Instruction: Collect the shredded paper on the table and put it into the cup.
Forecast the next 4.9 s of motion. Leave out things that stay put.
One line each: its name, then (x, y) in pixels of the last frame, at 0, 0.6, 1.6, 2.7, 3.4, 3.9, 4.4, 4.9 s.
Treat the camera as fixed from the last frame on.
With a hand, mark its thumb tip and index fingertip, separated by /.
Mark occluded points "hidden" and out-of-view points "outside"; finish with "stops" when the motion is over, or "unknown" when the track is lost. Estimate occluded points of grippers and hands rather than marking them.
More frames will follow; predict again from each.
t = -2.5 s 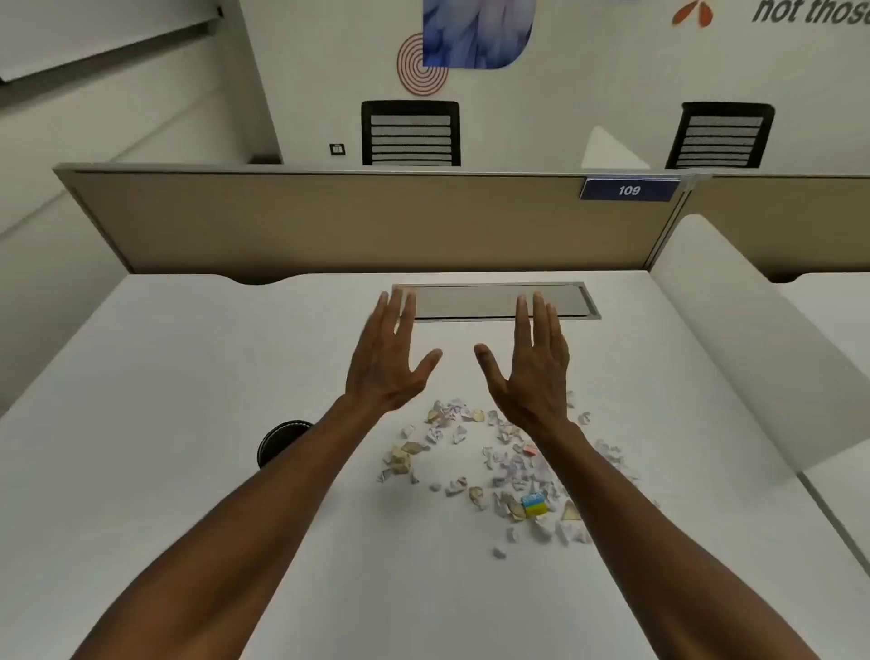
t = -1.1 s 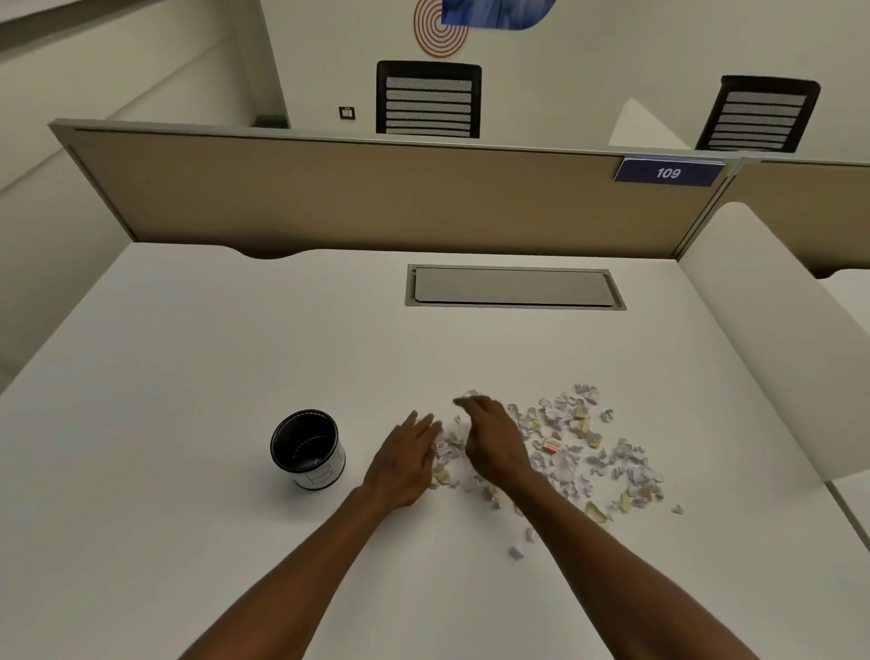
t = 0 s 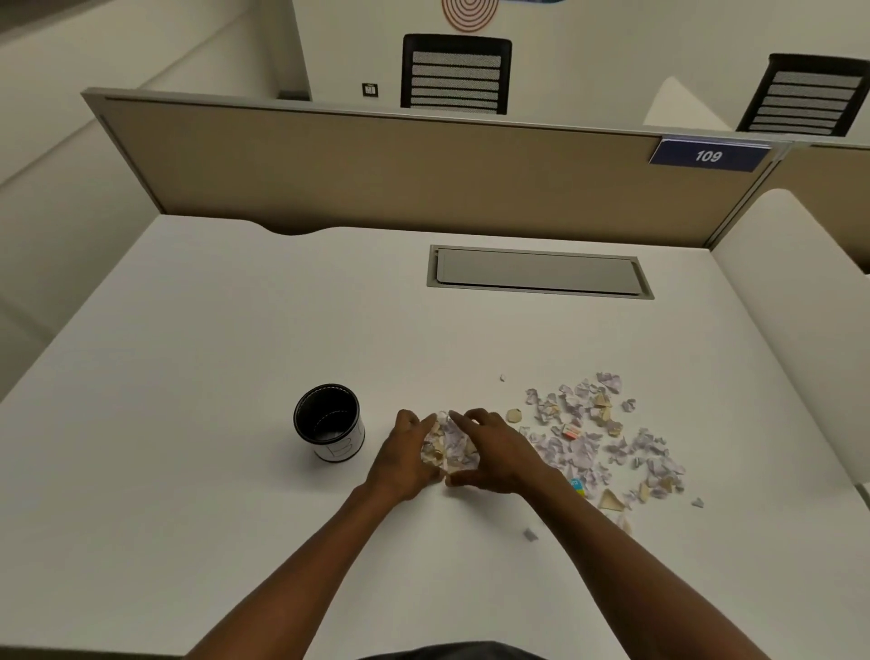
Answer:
bunch of shredded paper: (449, 445) (447, 428) (325, 400) (329, 425) stops
bunch of shredded paper: hidden hidden hidden hidden (479, 466) (500, 468) (492, 462) (482, 459)
left hand: (447, 474)/(435, 417) (440, 438)/(439, 419) (330, 422)/(326, 393) (420, 488)/(428, 463) (454, 417)/(459, 397) (513, 409)/(516, 384) (468, 419)/(475, 399) (479, 485)/(470, 421)
right hand: (448, 477)/(454, 411) (447, 438)/(448, 421) (319, 411)/(322, 380) (509, 464)/(498, 433) (517, 439)/(505, 413) (569, 445)/(563, 416) (518, 461)/(513, 430) (487, 483)/(496, 422)

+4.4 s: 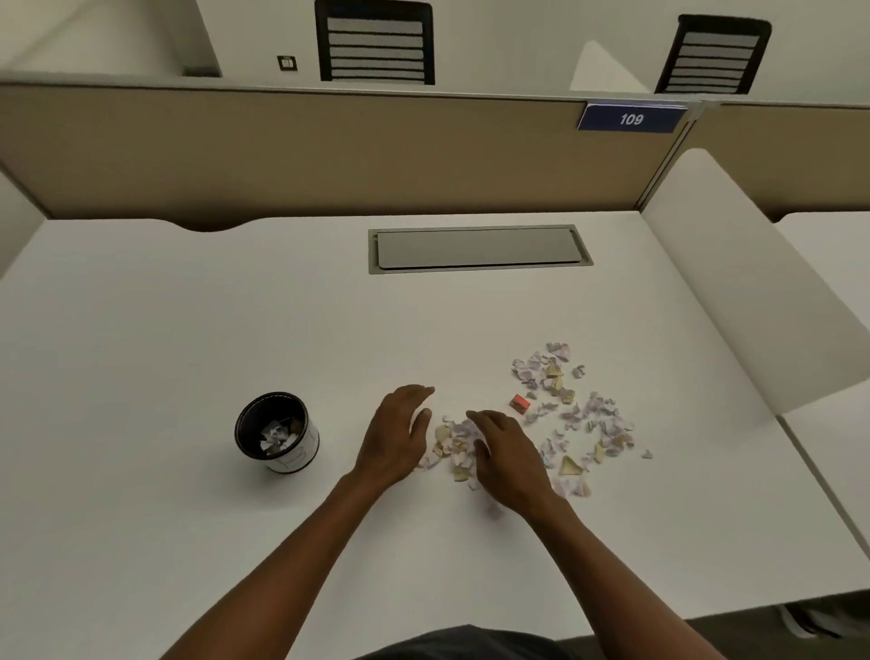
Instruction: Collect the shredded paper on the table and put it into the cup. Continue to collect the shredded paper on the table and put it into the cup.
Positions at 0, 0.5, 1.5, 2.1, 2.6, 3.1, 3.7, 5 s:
bunch of shredded paper: (454, 446) (444, 445) (381, 399) (278, 416) (280, 431) stops
bunch of shredded paper: hidden hidden hidden hidden hidden (465, 479) (498, 471) (482, 480)
left hand: (424, 409)/(429, 387) (443, 472)/(427, 409) (373, 412)/(370, 381) (273, 437)/(264, 405) (262, 445)/(254, 405) (337, 483)/(331, 458) (439, 495)/(416, 443) (433, 471)/(420, 432)
right hand: (479, 442)/(471, 412) (450, 469)/(453, 406) (380, 409)/(376, 391) (275, 429)/(278, 396) (274, 410)/(281, 381) (419, 409)/(415, 400) (508, 493)/(518, 465) (512, 461)/(508, 428)

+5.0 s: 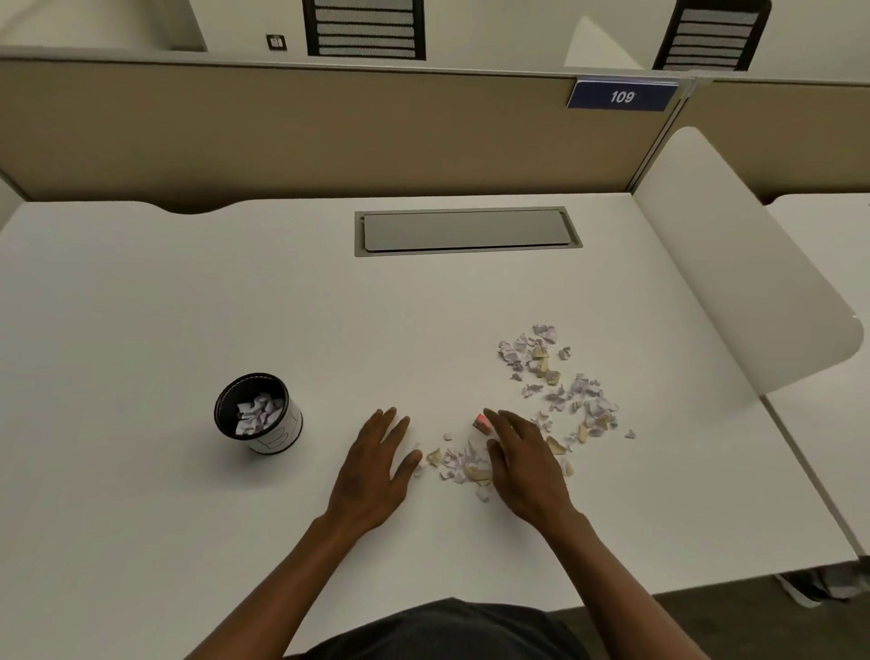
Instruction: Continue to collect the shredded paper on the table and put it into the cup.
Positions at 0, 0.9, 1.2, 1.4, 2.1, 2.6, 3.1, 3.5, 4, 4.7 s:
bunch of shredded paper: (465, 460) (456, 450) (443, 435) (425, 416) (284, 379) (251, 408) stops
bunch of shredded paper: hidden hidden hidden hidden hidden hidden (529, 359) (529, 359) (529, 359) (537, 383)
left hand: (416, 452)/(404, 414) (444, 458)/(447, 427) (433, 439)/(435, 420) (421, 412)/(421, 399) (260, 380)/(254, 369) (211, 409)/(215, 377) (324, 409)/(322, 381) (447, 467)/(436, 425) (493, 477)/(486, 430) (530, 393)/(531, 368)
right hand: (495, 442)/(492, 409) (446, 460)/(445, 432) (438, 444)/(439, 425) (424, 421)/(419, 404) (275, 367)/(274, 357) (254, 402)/(230, 374) (420, 417)/(411, 394) (557, 460)/(565, 427) (532, 447)/(530, 413) (574, 396)/(566, 371)

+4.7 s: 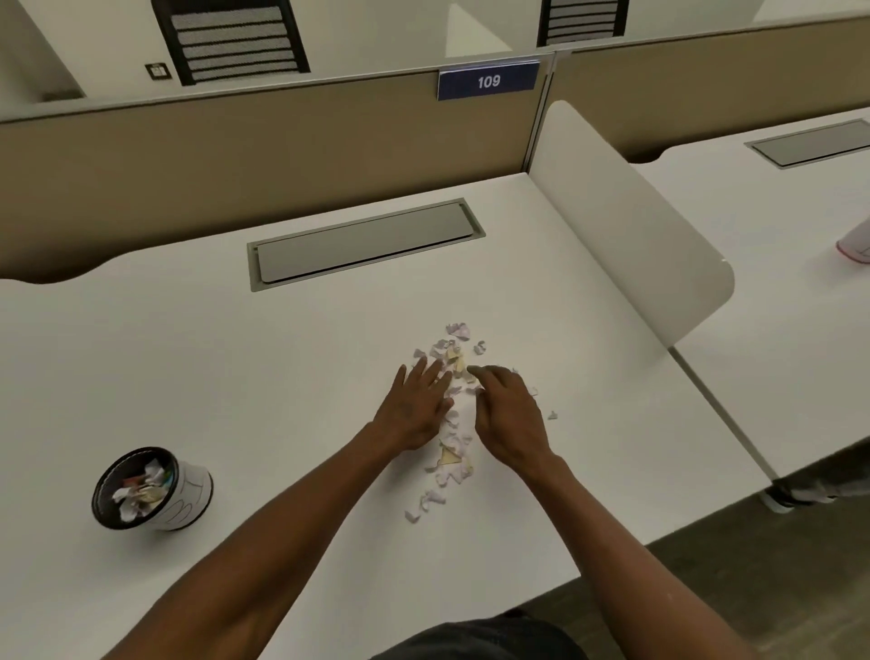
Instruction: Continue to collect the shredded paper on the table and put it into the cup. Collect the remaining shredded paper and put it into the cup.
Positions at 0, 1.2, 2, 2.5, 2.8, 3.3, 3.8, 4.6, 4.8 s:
bunch of shredded paper: (454, 384) (451, 424) (433, 436) (408, 427) (352, 419) (194, 446) (135, 473) (136, 486) (136, 486)
left hand: (448, 397)/(447, 370) (423, 412)/(431, 391) (424, 458)/(423, 420) (395, 445)/(397, 419) (341, 438)/(336, 413) (179, 473)/(167, 449) (117, 508)/(96, 467) (212, 497)/(220, 479) (333, 510)/(334, 483)
right hand: (484, 393)/(474, 368) (479, 406)/(462, 387) (431, 449)/(431, 416) (408, 445)/(405, 421) (351, 441)/(343, 420) (197, 474)/(186, 453) (126, 478)/(107, 443) (361, 454)/(345, 435) (468, 474)/(461, 443)

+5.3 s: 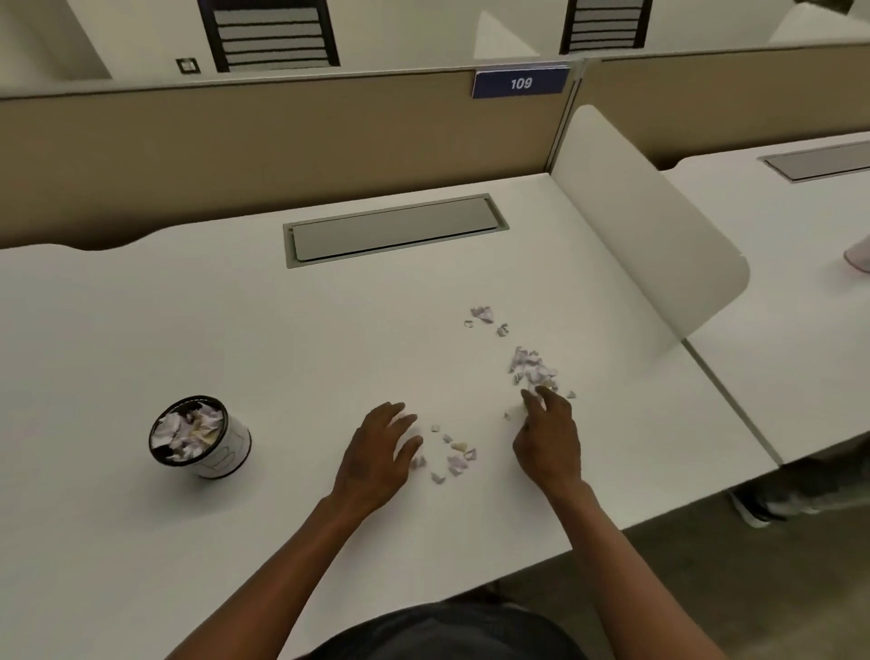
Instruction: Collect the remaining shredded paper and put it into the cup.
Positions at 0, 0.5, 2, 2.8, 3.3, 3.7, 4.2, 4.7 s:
bunch of shredded paper: (533, 373) (514, 399) (463, 451) (453, 432) (368, 385) (231, 390) (185, 420) (184, 409)
left hand: (416, 438)/(413, 415) (405, 442)/(403, 410) (442, 482)/(424, 415) (444, 439)/(442, 427) (357, 389)/(351, 383) (218, 393)/(207, 390) (180, 428)/(175, 406) (202, 463)/(173, 415)
right hand: (534, 430)/(527, 395) (537, 406)/(525, 372) (480, 477)/(485, 405) (444, 438)/(446, 429) (355, 389)/(353, 382) (218, 398)/(221, 389) (186, 417)/(165, 388) (220, 445)/(185, 408)

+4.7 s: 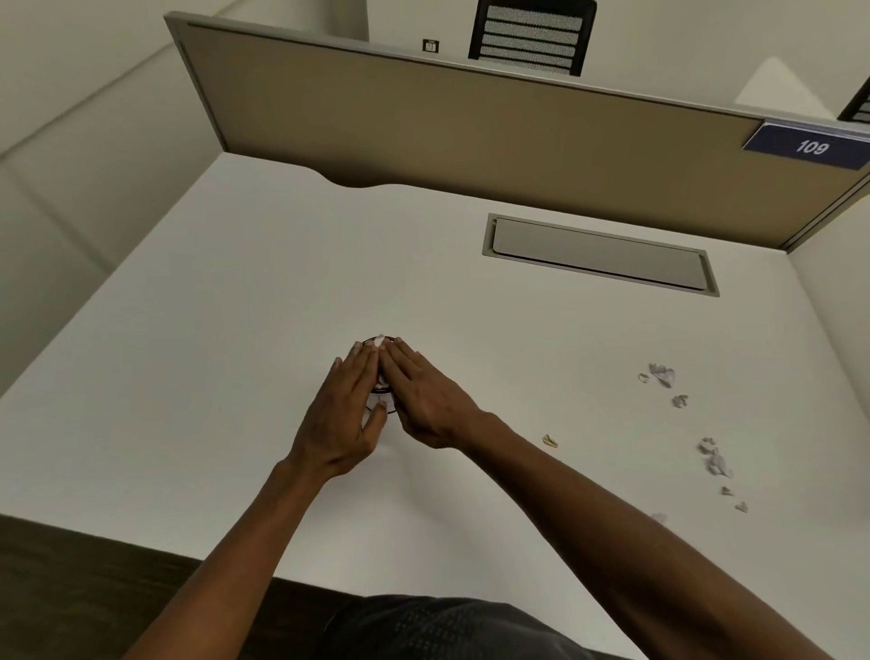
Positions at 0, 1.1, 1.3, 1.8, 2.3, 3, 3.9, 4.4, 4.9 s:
bunch of shredded paper: (379, 346) (379, 365) stops
bunch of shredded paper: (714, 459) (714, 459) (714, 459) (714, 459) (714, 459) (703, 453) (631, 467) (621, 480) (623, 481)
left hand: (383, 398)/(375, 348) (513, 439)/(482, 395) (528, 450)/(497, 403) (504, 428)/(469, 389) (497, 424)/(459, 386) (497, 412)/(456, 379) (534, 455)/(532, 420) (568, 492)/(568, 449) (615, 484)/(624, 478)
right hand: (400, 390)/(386, 347) (657, 513)/(708, 501) (610, 516)/(664, 498) (534, 500)/(545, 453) (703, 508)/(759, 500) (686, 473)/(729, 454) (639, 487)/(644, 452) (652, 505)/(630, 469) (626, 496)/(629, 480)

